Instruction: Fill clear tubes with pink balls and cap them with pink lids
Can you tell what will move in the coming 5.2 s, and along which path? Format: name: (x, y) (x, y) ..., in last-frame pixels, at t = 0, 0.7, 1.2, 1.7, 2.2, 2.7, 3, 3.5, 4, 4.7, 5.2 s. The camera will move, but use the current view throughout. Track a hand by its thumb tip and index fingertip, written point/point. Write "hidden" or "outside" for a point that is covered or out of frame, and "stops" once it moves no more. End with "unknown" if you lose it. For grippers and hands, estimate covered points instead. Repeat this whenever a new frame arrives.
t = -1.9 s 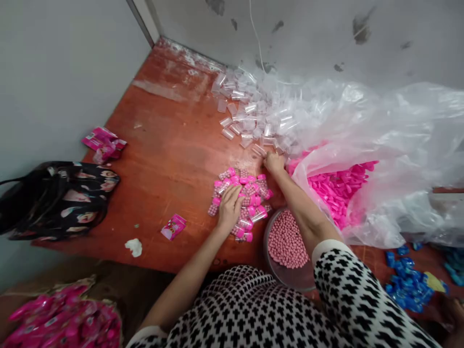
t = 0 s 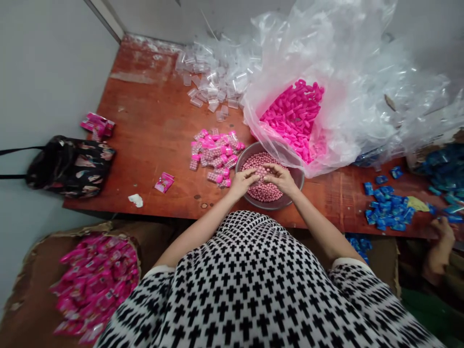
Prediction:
clear plastic tube: (260, 175) (258, 171) (256, 162) (262, 140) (269, 154) (270, 164) (269, 163) (265, 163) (262, 168) (254, 159) (259, 169)
pink lid: hidden hidden hidden (298, 131) (284, 152) (282, 151) (278, 153) (272, 161) (268, 166) (262, 158) (266, 167)
left hand: (261, 176)/(261, 169) (261, 173)/(259, 168) (258, 163)/(258, 161) (263, 144)/(264, 140) (268, 155)/(268, 152) (271, 168)/(274, 164) (271, 165)/(272, 162) (267, 165)/(270, 160) (267, 169)/(269, 170) (261, 161)/(261, 156) (262, 168)/(266, 164)
right hand: (264, 179)/(262, 167) (274, 182)/(272, 177) (282, 124)/(281, 121) (294, 134)/(292, 129) (289, 151)/(291, 147) (280, 154)/(281, 144) (279, 156)/(277, 148) (272, 167)/(271, 159) (269, 172)/(268, 169) (285, 160)/(281, 157) (268, 166)/(268, 166)

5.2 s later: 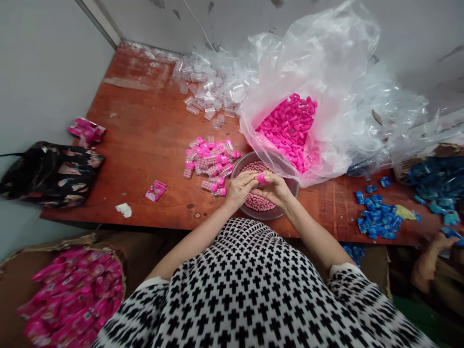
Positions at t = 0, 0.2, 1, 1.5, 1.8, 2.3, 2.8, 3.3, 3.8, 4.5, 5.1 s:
clear plastic tube: (255, 181) (252, 176) (203, 160) hidden hidden hidden hidden hidden hidden hidden hidden
pink lid: (262, 179) (258, 175) (211, 160) hidden hidden hidden hidden hidden hidden hidden hidden
clear plastic tube: hidden hidden (212, 122) (218, 130) (257, 171) (247, 186) (259, 179) (253, 174) (254, 168) (260, 173) (258, 181)
pink lid: hidden hidden hidden hidden hidden hidden hidden hidden (286, 134) (266, 168) (264, 180)
left hand: (258, 180)/(262, 176) (255, 177)/(258, 174) (208, 162)/(212, 157) (204, 161)/(207, 158) (218, 171)/(221, 166) (238, 183)/(240, 174) (256, 182)/(257, 176) (254, 175)/(253, 171) (257, 168)/(256, 165) (263, 178)/(265, 172) (261, 184)/(264, 182)
right hand: (264, 179)/(264, 178) (261, 175)/(259, 174) (218, 118)/(212, 116) (218, 135)/(215, 127) (256, 176)/(252, 174) (248, 192)/(245, 182) (261, 185)/(259, 174) (292, 147)/(288, 146) (286, 137)/(285, 138) (271, 176)/(265, 168) (264, 186)/(258, 166)

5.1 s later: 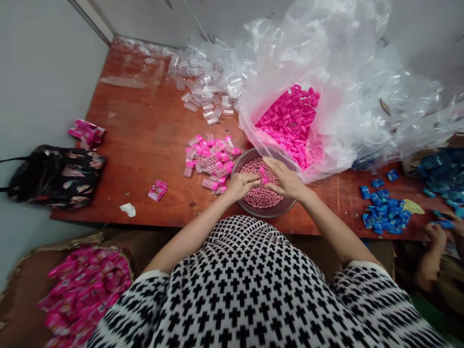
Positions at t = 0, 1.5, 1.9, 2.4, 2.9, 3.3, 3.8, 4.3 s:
clear plastic tube: (258, 179) (201, 165) hidden hidden hidden hidden hidden hidden
clear plastic tube: hidden hidden (206, 116) (203, 141) (239, 166) (255, 172) (259, 183) (235, 185)
clear plastic tube: hidden hidden hidden (211, 132) (264, 160) (276, 172) (265, 185) (249, 189)
left hand: (261, 182)/(264, 180) (206, 170)/(203, 164) (195, 174)/(197, 170) (205, 145)/(201, 141) (234, 170)/(232, 163) (260, 177)/(259, 165) (263, 184)/(263, 184) (239, 185)/(239, 181)
right hand: (264, 184)/(258, 164) (222, 137)/(221, 132) (211, 114)/(208, 114) (211, 132)/(213, 132) (268, 160)/(268, 155) (273, 175)/(273, 166) (264, 189)/(257, 180) (251, 192)/(250, 192)

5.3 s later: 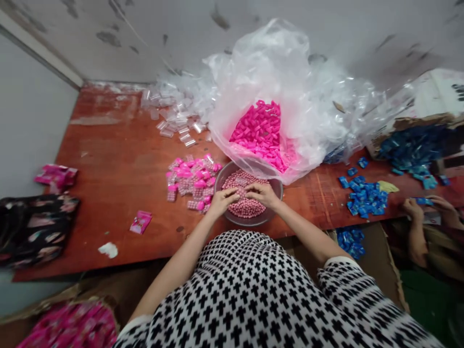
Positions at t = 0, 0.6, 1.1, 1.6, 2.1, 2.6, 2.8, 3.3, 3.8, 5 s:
clear plastic tube: (240, 192) (235, 182) (233, 176) (240, 183) (233, 190) (234, 189) (232, 192) (235, 197) (227, 192) (224, 199)
pink lid: hidden hidden (276, 141) (248, 182) (241, 191) (241, 185) (237, 189) (241, 196) (235, 189) (230, 195)
left hand: (242, 195)/(241, 189) (236, 187)/(234, 183) (235, 178)/(236, 173) (240, 186)/(241, 178) (233, 193)/(235, 186) (232, 196)/(234, 188) (234, 195)/(236, 187) (238, 199)/(240, 195) (232, 194)/(233, 188) (223, 198)/(227, 193)
right hand: (246, 195)/(244, 191) (269, 144)/(268, 144) (275, 142)/(275, 138) (249, 182)/(247, 178) (242, 197)/(235, 189) (241, 192)/(235, 182) (237, 197)/(235, 186) (239, 205)/(242, 200) (249, 190)/(245, 186) (230, 192)/(225, 195)

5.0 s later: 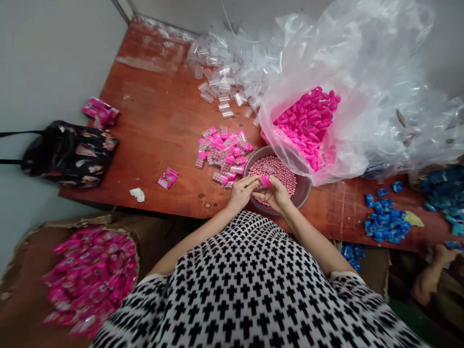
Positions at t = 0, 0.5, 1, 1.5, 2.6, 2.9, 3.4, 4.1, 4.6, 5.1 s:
clear plastic tube: (258, 183) (256, 183) (223, 156) hidden hidden hidden hidden hidden hidden hidden
clear plastic tube: hidden hidden (270, 168) (270, 173) (263, 185) (272, 181) (274, 181) (273, 169) (271, 161) (277, 170)
pink lid: (265, 181) (263, 181) (228, 149) hidden hidden hidden hidden hidden hidden hidden
pink lid: hidden hidden hidden hidden hidden hidden hidden (310, 132) (312, 136) (285, 167)
left hand: (259, 182)/(261, 177) (257, 182)/(259, 177) (231, 161)/(229, 150) (266, 179)/(266, 173) unknown
right hand: (267, 178)/(261, 179) (264, 177)/(255, 180) (269, 172)/(269, 165) (271, 177)/(271, 167) (260, 193)/(256, 185) (273, 189)/(271, 177) (277, 188)/(276, 183) (308, 133)/(305, 133) (308, 135)/(313, 135) (287, 172)/(286, 163)

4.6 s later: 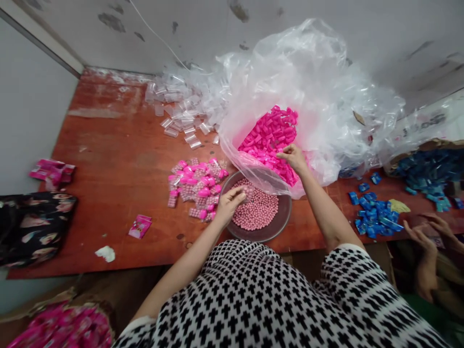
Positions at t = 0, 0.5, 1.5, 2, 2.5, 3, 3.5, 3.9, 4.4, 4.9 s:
clear plastic tube: (242, 191) (249, 200) (247, 212) (221, 210) (176, 194) hidden hidden hidden hidden hidden
pink lid: (281, 154) (254, 198) (254, 209) (227, 206) hidden hidden hidden hidden hidden hidden
clear plastic tube: hidden hidden hidden hidden (185, 141) (187, 149) (234, 200) (243, 189) (249, 214) (230, 213)
clear plastic tube: hidden hidden hidden hidden hidden hidden (238, 199) (264, 204) (256, 208) (257, 205)
left hand: (246, 194)/(246, 187) (250, 204)/(252, 196) (247, 213)/(249, 206) (224, 206)/(227, 199) (183, 198)/(183, 189) (181, 195)/(181, 187) (238, 206)/(235, 196) (246, 197)/(245, 185) (258, 218)/(256, 220) (236, 213)/(235, 208)
right hand: (276, 154)/(282, 152) (257, 204)/(255, 193) (257, 210)/(252, 208) (225, 204)/(222, 205) (193, 148)/(187, 140) (186, 149)/(189, 144) (238, 200)/(233, 193) (269, 201)/(263, 198) (257, 219)/(251, 210) (256, 207)/(256, 207)

